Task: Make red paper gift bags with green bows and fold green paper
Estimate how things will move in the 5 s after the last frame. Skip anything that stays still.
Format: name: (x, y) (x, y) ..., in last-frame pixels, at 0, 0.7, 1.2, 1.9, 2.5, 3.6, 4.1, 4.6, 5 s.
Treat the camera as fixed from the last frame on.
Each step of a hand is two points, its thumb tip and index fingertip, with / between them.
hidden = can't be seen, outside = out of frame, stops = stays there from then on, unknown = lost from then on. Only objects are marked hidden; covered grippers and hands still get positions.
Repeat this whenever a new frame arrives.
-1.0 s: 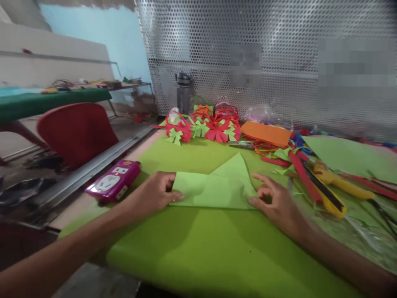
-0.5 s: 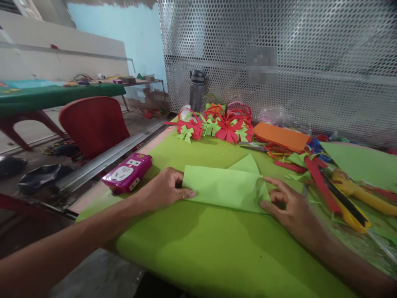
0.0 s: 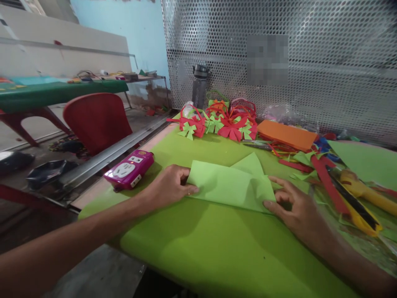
large green paper sheet: (231, 184) (233, 184) (227, 183) (223, 182) (222, 183) (232, 184) stops
left hand: (199, 190)/(193, 191) (196, 196)/(196, 190) (196, 193)/(193, 190) (195, 190)/(193, 183) (197, 188)/(194, 179) (188, 183)/(216, 178) (194, 198)/(227, 206) (195, 199)/(225, 205) (195, 197)/(220, 203)
right hand: (265, 197)/(266, 179) (264, 198)/(266, 178) (266, 198)/(265, 177) (273, 200)/(268, 175) (274, 204)/(267, 174) (284, 212)/(258, 190) (265, 219)/(240, 204) (260, 217)/(236, 203) (266, 216)/(245, 204)

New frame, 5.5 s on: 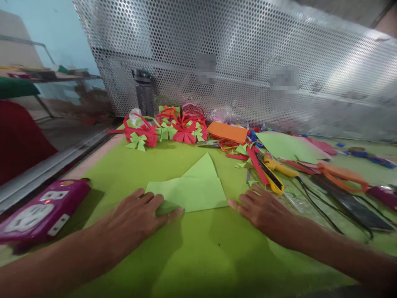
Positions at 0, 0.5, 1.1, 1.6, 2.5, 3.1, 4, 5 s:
large green paper sheet: (192, 190) (190, 190) (187, 191) (186, 186) (188, 194) (181, 189) (186, 192) (194, 190)
left hand: (145, 220)/(182, 211) (144, 216)/(182, 212) (87, 239)/(127, 226) (189, 273)/(195, 215) (123, 262)/(138, 222) (171, 277)/(189, 213) (168, 251)/(186, 214) (178, 217)/(162, 224)
right hand: (250, 209)/(233, 203) (210, 222)/(193, 213) (214, 219)/(196, 215) (209, 222)/(196, 215) (251, 211)/(231, 206) (191, 219)/(200, 215) (235, 211)/(244, 213) (203, 270)/(191, 218)

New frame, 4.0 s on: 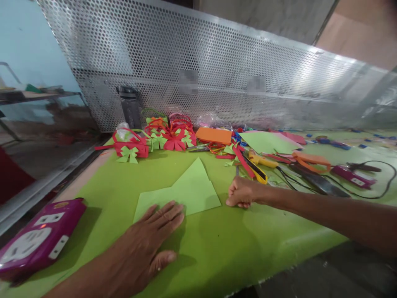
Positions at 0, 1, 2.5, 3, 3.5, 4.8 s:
large green paper sheet: (183, 195) (190, 193) (168, 190) (171, 187) (174, 184) (166, 203)
loose metal cutter blade: (237, 171) (237, 171) (237, 171) (237, 171) hidden (187, 173)
left hand: (172, 253)/(185, 215) (178, 219)/(163, 228) (187, 217)/(190, 192) unknown
right hand: (229, 205)/(236, 205) (207, 262)/(190, 219) (202, 239)/(193, 234) (206, 230)/(201, 223) (240, 169)/(240, 174) (186, 168)/(186, 172)

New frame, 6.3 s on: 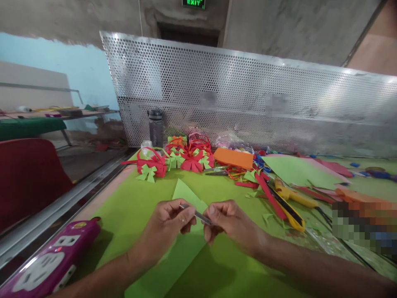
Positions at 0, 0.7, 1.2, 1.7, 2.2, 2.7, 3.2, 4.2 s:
large green paper sheet: (179, 240) (179, 240) (184, 224) (197, 228) (198, 229) (195, 228) (189, 227) (186, 233)
loose metal cutter blade: (197, 214) (198, 205) (223, 193) (223, 205) (224, 208) (230, 215) (235, 225) (237, 225)
left hand: (197, 209)/(194, 223) (197, 211)/(195, 225) (199, 241)/(201, 215) (210, 275)/(217, 227) (207, 271)/(220, 239) (205, 258)/(215, 235) (199, 246)/(210, 230) (189, 233)/(208, 225)
right hand: (207, 208)/(205, 229) (207, 207)/(214, 217) (231, 197)/(232, 199) (233, 205)/(232, 207) (235, 206)/(233, 209) (240, 212)/(238, 215) (245, 222)/(243, 224) (245, 221)/(245, 225)

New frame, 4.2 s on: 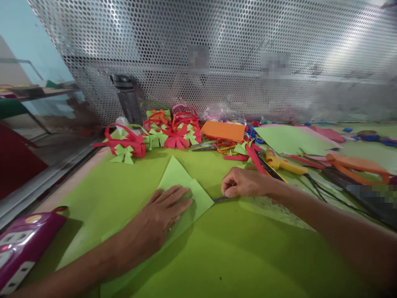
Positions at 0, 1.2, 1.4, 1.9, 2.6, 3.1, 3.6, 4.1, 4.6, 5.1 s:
large green paper sheet: (171, 211) (168, 215) (167, 217) (167, 218) (164, 219) (163, 217) (166, 212) stops
loose metal cutter blade: (221, 199) (217, 206) (212, 211) (207, 215) (202, 221) (204, 213) (206, 208) (201, 215) (193, 226) (186, 235)
left hand: (171, 212)/(192, 202) (174, 215)/(193, 204) (174, 214)/(193, 205) (175, 214)/(193, 205) (177, 214)/(193, 202) (173, 220)/(191, 206) (177, 216)/(193, 204) stops
right hand: (230, 195)/(230, 199) (224, 203)/(226, 207) (221, 207)/(224, 211) (218, 211)/(221, 216) (212, 217)/(215, 221) (213, 208)/(215, 211) (215, 204)/(216, 208) (212, 212)/(213, 215) (204, 220)/(205, 225) (199, 229)/(199, 236)

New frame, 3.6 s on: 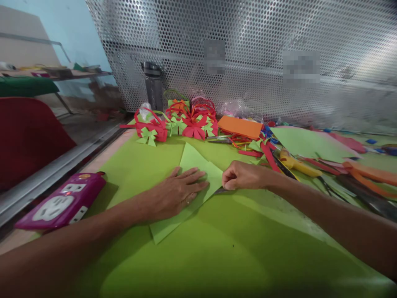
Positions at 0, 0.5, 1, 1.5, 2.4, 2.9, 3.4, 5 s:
large green paper sheet: (185, 189) (185, 189) (184, 187) (183, 188) (191, 181) (191, 183) (186, 189) (194, 180)
loose metal cutter blade: (221, 190) (217, 195) (210, 202) (205, 208) (184, 229) (166, 247) (228, 169) (228, 164)
left hand: (195, 193)/(209, 186) (194, 194)/(209, 185) (197, 193)/(209, 186) (196, 194)/(208, 187) (191, 199)/(207, 189) (195, 201)/(207, 185) (194, 189)/(195, 170) (190, 179)/(189, 163)
right hand: (230, 188)/(230, 191) (227, 193)/(227, 196) (220, 199)/(221, 203) (216, 205)/(216, 210) (199, 225)/(198, 231) (186, 238)/(186, 247) (235, 171)/(233, 175) unknown

